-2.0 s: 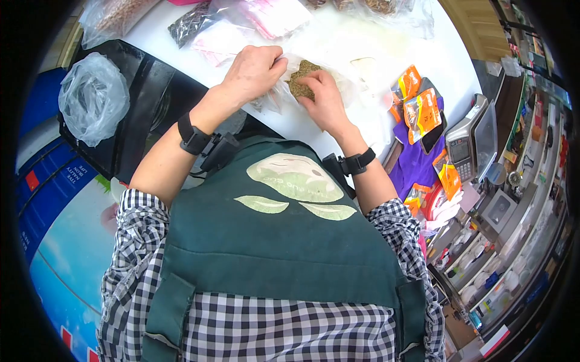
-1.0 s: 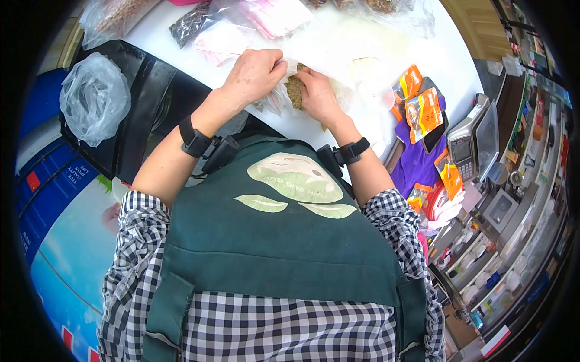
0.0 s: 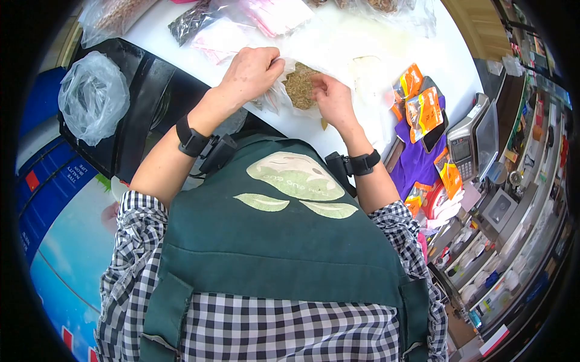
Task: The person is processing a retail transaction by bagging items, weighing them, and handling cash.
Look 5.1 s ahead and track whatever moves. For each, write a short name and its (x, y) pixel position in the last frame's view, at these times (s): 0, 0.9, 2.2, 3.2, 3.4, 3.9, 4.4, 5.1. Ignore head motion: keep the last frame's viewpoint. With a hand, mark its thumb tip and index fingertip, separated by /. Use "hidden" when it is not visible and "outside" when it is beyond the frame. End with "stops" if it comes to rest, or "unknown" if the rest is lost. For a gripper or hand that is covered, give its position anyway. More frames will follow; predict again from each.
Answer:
translucent plastic scoop: (370, 76) (370, 76) (370, 76) (370, 76) (370, 76) (370, 76) (370, 76) (338, 119)
left hand: (283, 60)/(272, 63) (281, 60)/(269, 65) (276, 61)/(267, 66) (275, 62)/(266, 67) (279, 63)/(266, 68) (277, 66)/(268, 69) (284, 81)/(269, 73) (282, 83)/(272, 71)
right hand: (311, 92)/(304, 80) (301, 94)/(287, 85) (316, 85)/(303, 74) (320, 90)/(307, 78) (319, 93)/(310, 80) (312, 94)/(307, 83) (376, 117)/(391, 111) (346, 148)/(362, 152)

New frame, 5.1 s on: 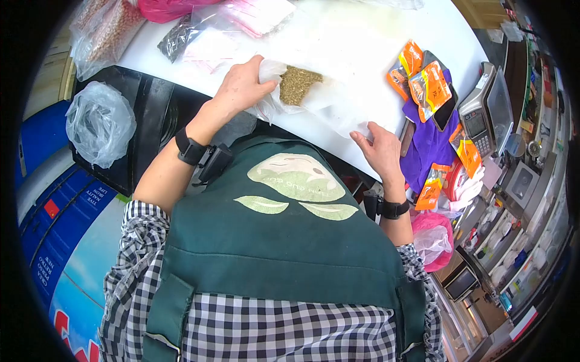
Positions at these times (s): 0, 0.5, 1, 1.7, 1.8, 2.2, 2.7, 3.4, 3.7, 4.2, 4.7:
thin clear plastic bag of dried spice seeds: (294, 86) (291, 88) (298, 84) (287, 80) (286, 81) (291, 85) (291, 78) (286, 75) (289, 77) (287, 78) (285, 74)
translucent plastic scoop: (333, 107) (330, 108) (325, 108) (319, 97) (320, 97) (334, 95) (327, 91) (325, 95) (321, 95) (316, 93) (317, 91)
small clear zip bag for spices: (266, 109) (263, 106) (268, 109) (257, 104) (255, 102) (257, 114) (263, 102) (256, 107) (263, 106) (263, 108) (258, 105)
left hand: (273, 80)/(262, 70) (267, 83)/(261, 84) (280, 89)/(282, 92) (264, 76)/(264, 81) (262, 75)/(262, 81) (282, 86)/(266, 76) (283, 75)/(282, 80) (264, 76)/(258, 77) (269, 81)/(267, 84) (271, 81)/(278, 83) (261, 73)/(259, 65)
right hand: (351, 136)/(368, 138) (342, 135)/(361, 141) (333, 129)/(350, 135) (338, 126)/(344, 126) (340, 125)/(346, 126) (353, 117)/(368, 120) (341, 110)/(360, 116) (349, 121)/(364, 125) (341, 123)/(359, 127) (331, 117)/(348, 124) (340, 117)/(344, 118)

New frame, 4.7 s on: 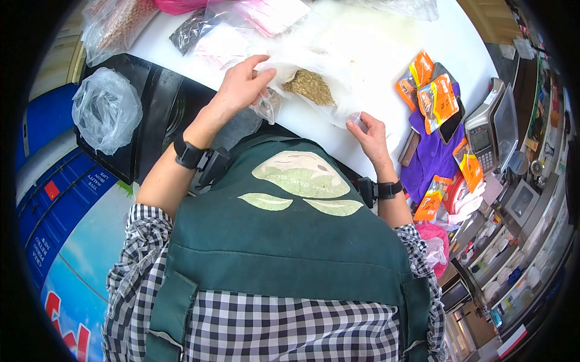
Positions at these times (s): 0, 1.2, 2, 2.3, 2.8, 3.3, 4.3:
translucent plastic scoop: (326, 96) (332, 97) (361, 113) (363, 121) (360, 130) (358, 135) (346, 139)
small clear zip bag for spices: (266, 105) hidden (309, 114) (312, 109) (311, 109) (313, 109) (318, 108)
left hand: (271, 74)/(270, 65) (264, 93)/(262, 80) (299, 109)/(315, 100) (305, 112)/(321, 94) stops
right hand: (347, 123)/(350, 124) (355, 124)/(364, 128) (388, 138)/(387, 130) (392, 144)/(397, 136) (387, 151)/(413, 148) (386, 155)/(414, 152) (376, 157)/(411, 154)

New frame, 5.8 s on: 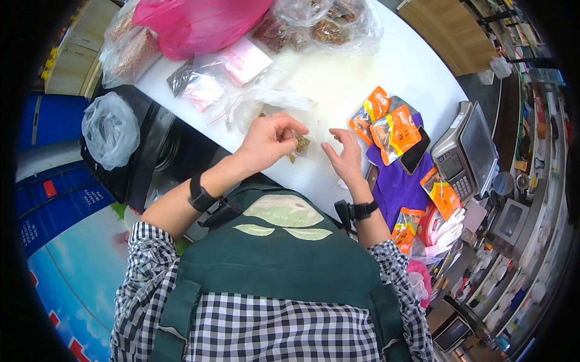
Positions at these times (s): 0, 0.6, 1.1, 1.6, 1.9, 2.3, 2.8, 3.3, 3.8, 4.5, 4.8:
small clear zip bag for spices: (298, 146) (295, 167) (288, 143) (288, 143) (288, 143) (288, 143) hidden hidden hidden hidden hidden
left hand: (293, 143)/(304, 134) (286, 169)/(291, 158) (186, 171)/(196, 152) (90, 253)/(93, 229) (100, 247)/(87, 241) (71, 206)/(77, 191) (78, 167)/(78, 165) (67, 119)/(64, 123) (74, 65)/(72, 73) outside outside
right hand: (323, 149)/(331, 133) (309, 169)/(310, 167) (297, 140)/(302, 129) (93, 201)/(91, 219) (88, 228)/(93, 236) (82, 190)/(84, 190) (63, 155)/(63, 159) (82, 110)/(82, 110) (88, 52)/(88, 59) outside outside

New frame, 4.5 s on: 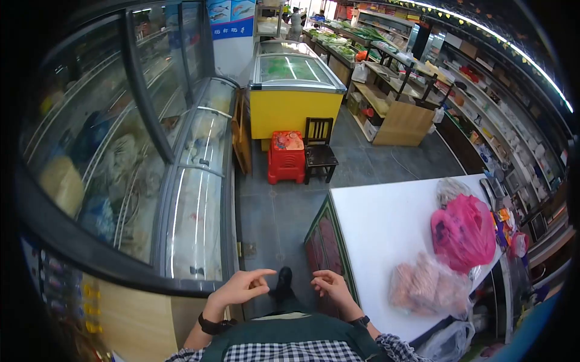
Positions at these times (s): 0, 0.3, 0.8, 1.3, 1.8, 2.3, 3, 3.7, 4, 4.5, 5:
left hand: (265, 290)/(271, 273) (277, 208)/(282, 204) (304, 126)/(307, 131) (358, 112)/(360, 116) (364, 81)/(366, 84) (350, 65)/(350, 66) (325, 46)/(324, 47) (311, 40)/(310, 40) (304, 37)/(303, 37) (303, 33)/(303, 34) (294, 31)/(294, 32)
right hand: (315, 279)/(313, 272) (310, 188)/(310, 189) (338, 179)/(343, 185) (375, 154)/(378, 161) (385, 107)/(387, 109) (373, 93)/(374, 94) (339, 63)/(340, 64) (318, 42)/(317, 42) (316, 44)/(316, 44) (311, 40)/(311, 40) (302, 36)/(302, 36)

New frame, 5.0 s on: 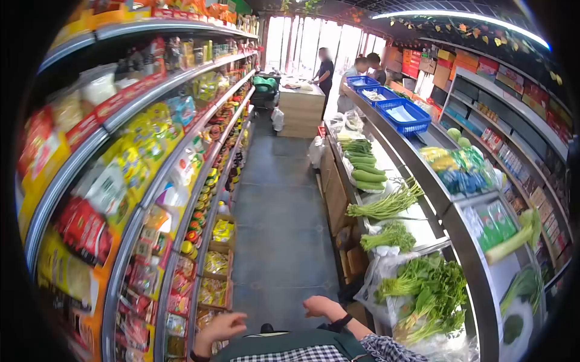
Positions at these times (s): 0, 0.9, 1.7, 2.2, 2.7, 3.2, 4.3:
black office chair: (264, 94) (264, 94) (264, 94) (264, 94) (264, 94) (264, 94) (249, 77)
left hand: (245, 327)/(245, 316) (254, 151)/(253, 152) (266, 97)/(266, 98) (269, 82)/(269, 82) (275, 82)/(275, 83) (273, 84)/(273, 83) (263, 88)/(263, 91)
right hand: (304, 315)/(308, 309) (287, 149)/(289, 148) (285, 98)/(286, 98) (283, 89)/(284, 89) (284, 85)/(285, 83) (287, 87)/(287, 87) (288, 87)/(290, 88)

